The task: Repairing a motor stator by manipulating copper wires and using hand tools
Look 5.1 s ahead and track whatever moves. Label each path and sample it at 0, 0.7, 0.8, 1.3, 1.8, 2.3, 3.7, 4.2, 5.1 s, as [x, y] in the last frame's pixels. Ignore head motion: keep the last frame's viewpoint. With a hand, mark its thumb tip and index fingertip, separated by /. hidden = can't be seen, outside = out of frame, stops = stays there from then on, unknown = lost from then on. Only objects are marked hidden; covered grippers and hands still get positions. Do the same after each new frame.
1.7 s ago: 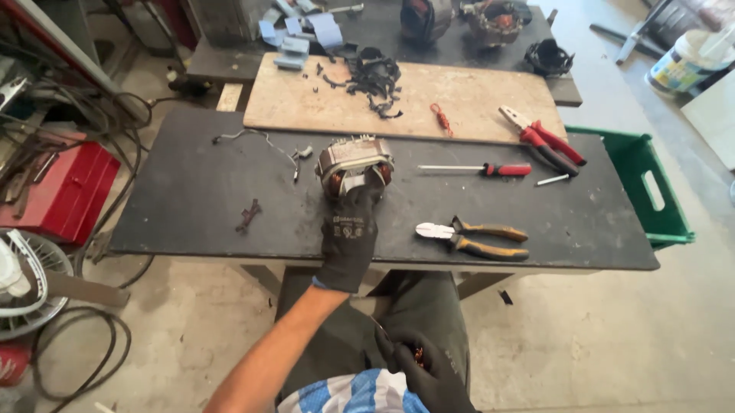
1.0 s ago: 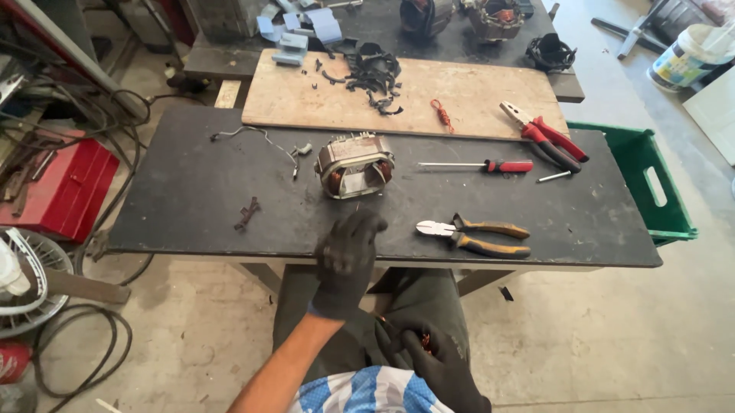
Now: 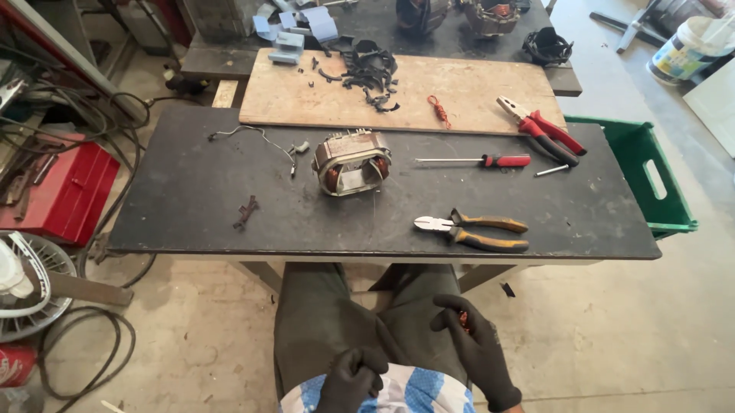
copper wire bundle with trailing strand: [464, 320] [444, 336] [444, 338] [435, 338] [436, 344] [433, 342] [426, 344] [427, 343] [409, 197]
left hand: [365, 371]/[378, 367] [380, 225]/[375, 203] [390, 222]/[384, 202] [369, 206]/[358, 185] [344, 244]/[358, 221] [359, 204]/[372, 196] [369, 248]/[384, 248] [373, 227]/[387, 208] [275, 233]/[272, 207]
right hand: [448, 310]/[436, 302] [441, 341]/[429, 325] [438, 343]/[427, 328] [430, 344]/[420, 327] [430, 346]/[419, 330] [427, 347]/[418, 330] [419, 348]/[410, 331] [419, 346]/[409, 332] [393, 186]/[396, 177]

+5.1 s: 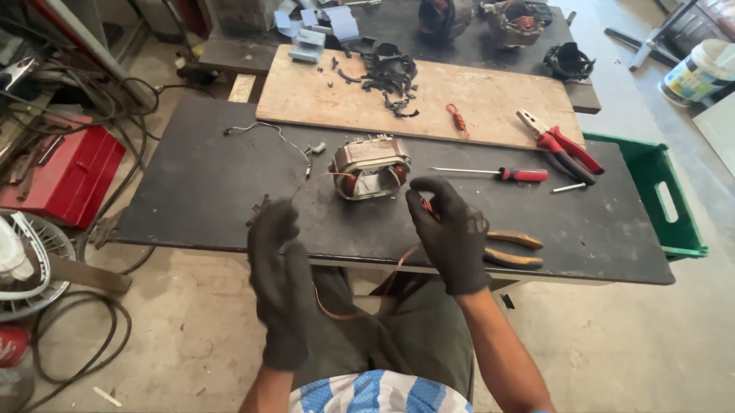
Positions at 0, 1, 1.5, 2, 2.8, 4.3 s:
copper wire bundle with trailing strand: [428, 208] [418, 189] [419, 233] [453, 334] [416, 339] [400, 346]
left hand: [295, 240]/[293, 212] [393, 208]/[389, 180] [389, 304]/[398, 278] [307, 341]/[301, 325] [404, 345]/[413, 360] [404, 351]/[409, 351]
right hand: [413, 196]/[417, 187] [400, 173]/[406, 167] [397, 222]/[400, 212] [459, 350]/[461, 296] [441, 356]/[430, 364] [421, 355]/[435, 385]

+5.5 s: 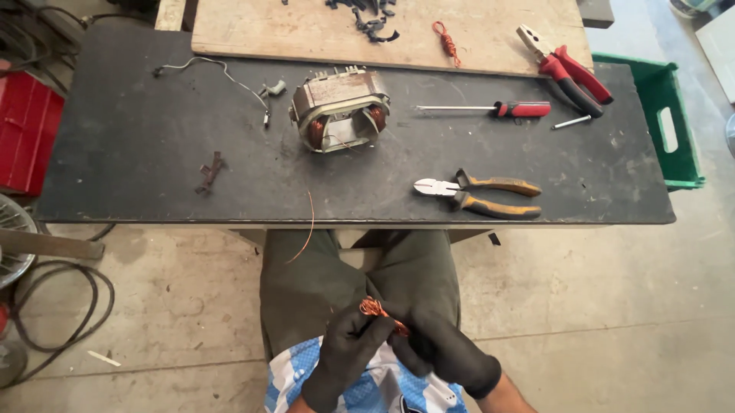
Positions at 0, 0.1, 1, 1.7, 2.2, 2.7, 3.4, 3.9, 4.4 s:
copper wire bundle with trailing strand: [384, 315] [386, 317] [395, 313] [407, 316] [412, 391] [431, 314] [412, 412] [398, 329] [391, 357]
left hand: [392, 318]/[399, 314] [396, 322]/[401, 320] [390, 329]/[387, 306] [396, 360]/[410, 366] [409, 347]/[416, 351] [394, 355]/[397, 320] [377, 363]/[401, 364] [378, 369]/[398, 377] [383, 346]/[401, 346]
right hand: [406, 311]/[389, 323] [414, 311]/[418, 361] [414, 325]/[423, 329] [438, 334]/[441, 335] [438, 390]/[440, 390] [458, 334]/[463, 346] [453, 405]/[454, 407] [428, 340]/[433, 333] [433, 374]/[428, 370]

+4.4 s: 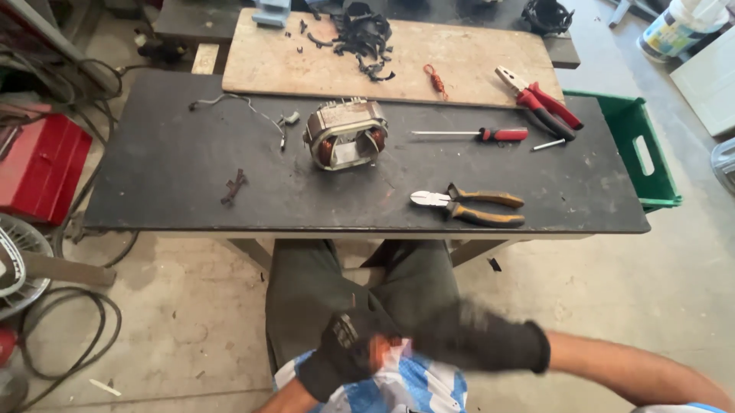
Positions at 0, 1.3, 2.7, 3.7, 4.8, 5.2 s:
copper wire bundle with trailing strand: [387, 345] [390, 346] [395, 295] [388, 214] [381, 222] [368, 218]
left hand: [381, 342]/[397, 342] [376, 334]/[388, 343] [375, 267]/[383, 275] [376, 242]/[373, 243] [376, 238]/[376, 215] [376, 220]/[380, 216]
right hand: [425, 358]/[421, 358] [429, 356]/[422, 355] [429, 300]/[430, 309] [409, 237]/[419, 232] [404, 233]/[421, 245] [386, 225]/[399, 250]

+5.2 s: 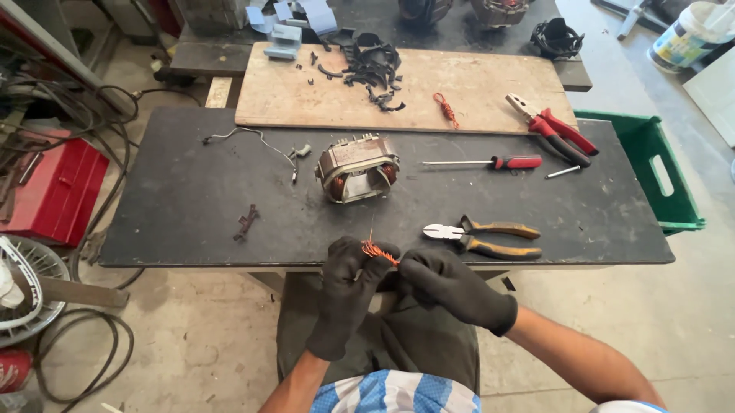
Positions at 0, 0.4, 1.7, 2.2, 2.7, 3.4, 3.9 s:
copper wire bundle with trailing strand: [381, 255] [397, 261] [412, 215] [393, 202] [401, 226] [431, 359] [430, 370]
left hand: [389, 257]/[393, 253] [398, 267]/[386, 271] [339, 98]/[359, 124] [345, 101]/[367, 120] [369, 115]/[357, 135] [355, 116]/[352, 124] [362, 128]/[362, 137]
right hand: [399, 261]/[414, 287] [408, 278]/[405, 242] [399, 220]/[393, 213] [387, 209]/[381, 195] [391, 231]/[385, 220] [437, 368]/[430, 359] [418, 378]/[415, 383]

